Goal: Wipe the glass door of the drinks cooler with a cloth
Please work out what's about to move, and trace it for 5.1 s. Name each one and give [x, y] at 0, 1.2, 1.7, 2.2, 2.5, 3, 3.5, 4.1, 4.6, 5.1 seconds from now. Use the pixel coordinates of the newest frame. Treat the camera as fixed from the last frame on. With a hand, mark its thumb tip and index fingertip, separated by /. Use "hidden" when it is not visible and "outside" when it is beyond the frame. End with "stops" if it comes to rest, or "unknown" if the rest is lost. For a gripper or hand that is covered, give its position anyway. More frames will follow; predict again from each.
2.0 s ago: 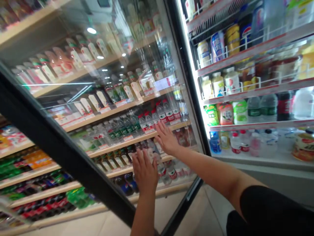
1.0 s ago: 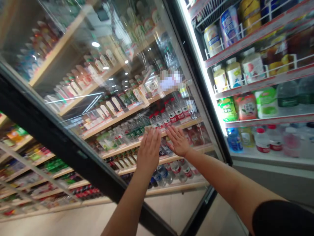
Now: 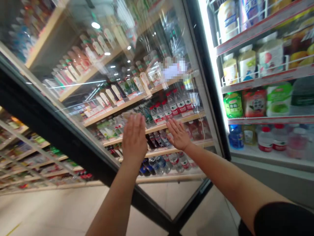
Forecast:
small pale cleaning cloth: [132, 120] [169, 161] [170, 161] [152, 161] [155, 141] [138, 123] [138, 119] [169, 123] [188, 116] [201, 117]
left hand: [142, 133]/[145, 116] [172, 166]/[177, 155] [174, 166]/[178, 156] [158, 178]/[153, 171] [151, 167]/[141, 162] stops

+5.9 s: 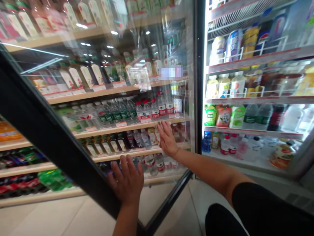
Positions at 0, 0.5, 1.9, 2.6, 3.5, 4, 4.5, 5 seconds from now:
small pale cleaning cloth: [160, 134] [141, 151] [148, 185] [162, 147] [182, 142] [178, 137] [171, 130] [162, 121]
right hand: [162, 133]/[159, 122] [146, 156]/[135, 151] [155, 185]/[146, 188] [167, 153]/[158, 150] [182, 141]/[186, 131] unknown

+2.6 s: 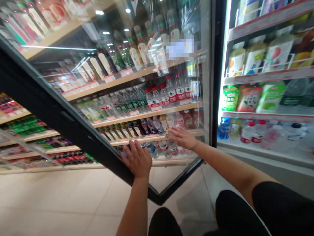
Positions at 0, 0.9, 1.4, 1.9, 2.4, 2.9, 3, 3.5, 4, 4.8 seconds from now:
small pale cleaning cloth: [171, 134] [194, 129] [188, 124] [180, 118] [169, 108] [125, 121] [122, 136] [139, 121] [166, 102] [199, 104]
right hand: [177, 140]/[167, 137] [193, 129]/[198, 118] unknown

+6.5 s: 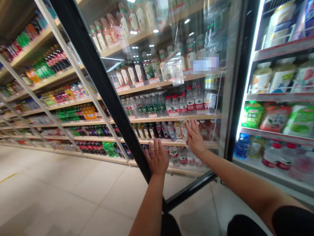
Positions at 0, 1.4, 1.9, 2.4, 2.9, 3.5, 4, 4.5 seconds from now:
small pale cleaning cloth: [187, 130] [166, 121] [160, 118] [175, 129] [161, 138] [165, 139] [164, 121] [162, 99]
left hand: [164, 149]/[159, 141] [164, 152]/[160, 143] [163, 152]/[159, 143] [162, 150]/[158, 141] [167, 156]/[169, 149] [168, 142]/[167, 135] unknown
right hand: [190, 134]/[187, 124] [170, 128]/[161, 119] [166, 123]/[155, 115] [181, 133]/[170, 129] [168, 150]/[162, 137] [181, 123]/[184, 110] stops

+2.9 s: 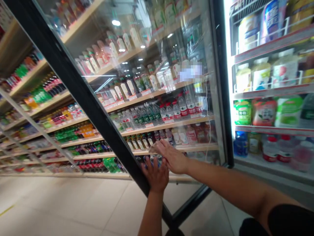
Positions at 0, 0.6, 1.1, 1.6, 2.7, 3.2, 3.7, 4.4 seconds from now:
small pale cleaning cloth: [156, 149] [160, 150] [156, 133] [150, 112] [124, 85] [127, 79] [142, 122] [134, 115]
left hand: [164, 166]/[164, 159] [164, 151]/[161, 146] unknown
right hand: [164, 161]/[156, 148] [175, 131]/[175, 118] stops

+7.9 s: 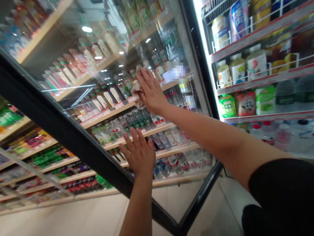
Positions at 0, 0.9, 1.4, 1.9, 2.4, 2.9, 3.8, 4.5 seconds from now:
small pale cleaning cloth: [138, 91] [166, 74] [172, 80] [190, 95] [194, 122] [190, 133] [181, 142] [151, 139]
right hand: [141, 93]/[134, 75] [168, 81]/[166, 65] [176, 81]/[173, 65] [191, 99]/[191, 85] [194, 118]/[196, 107] [189, 131]/[191, 118] [181, 146]/[182, 131] [157, 150]/[147, 141]

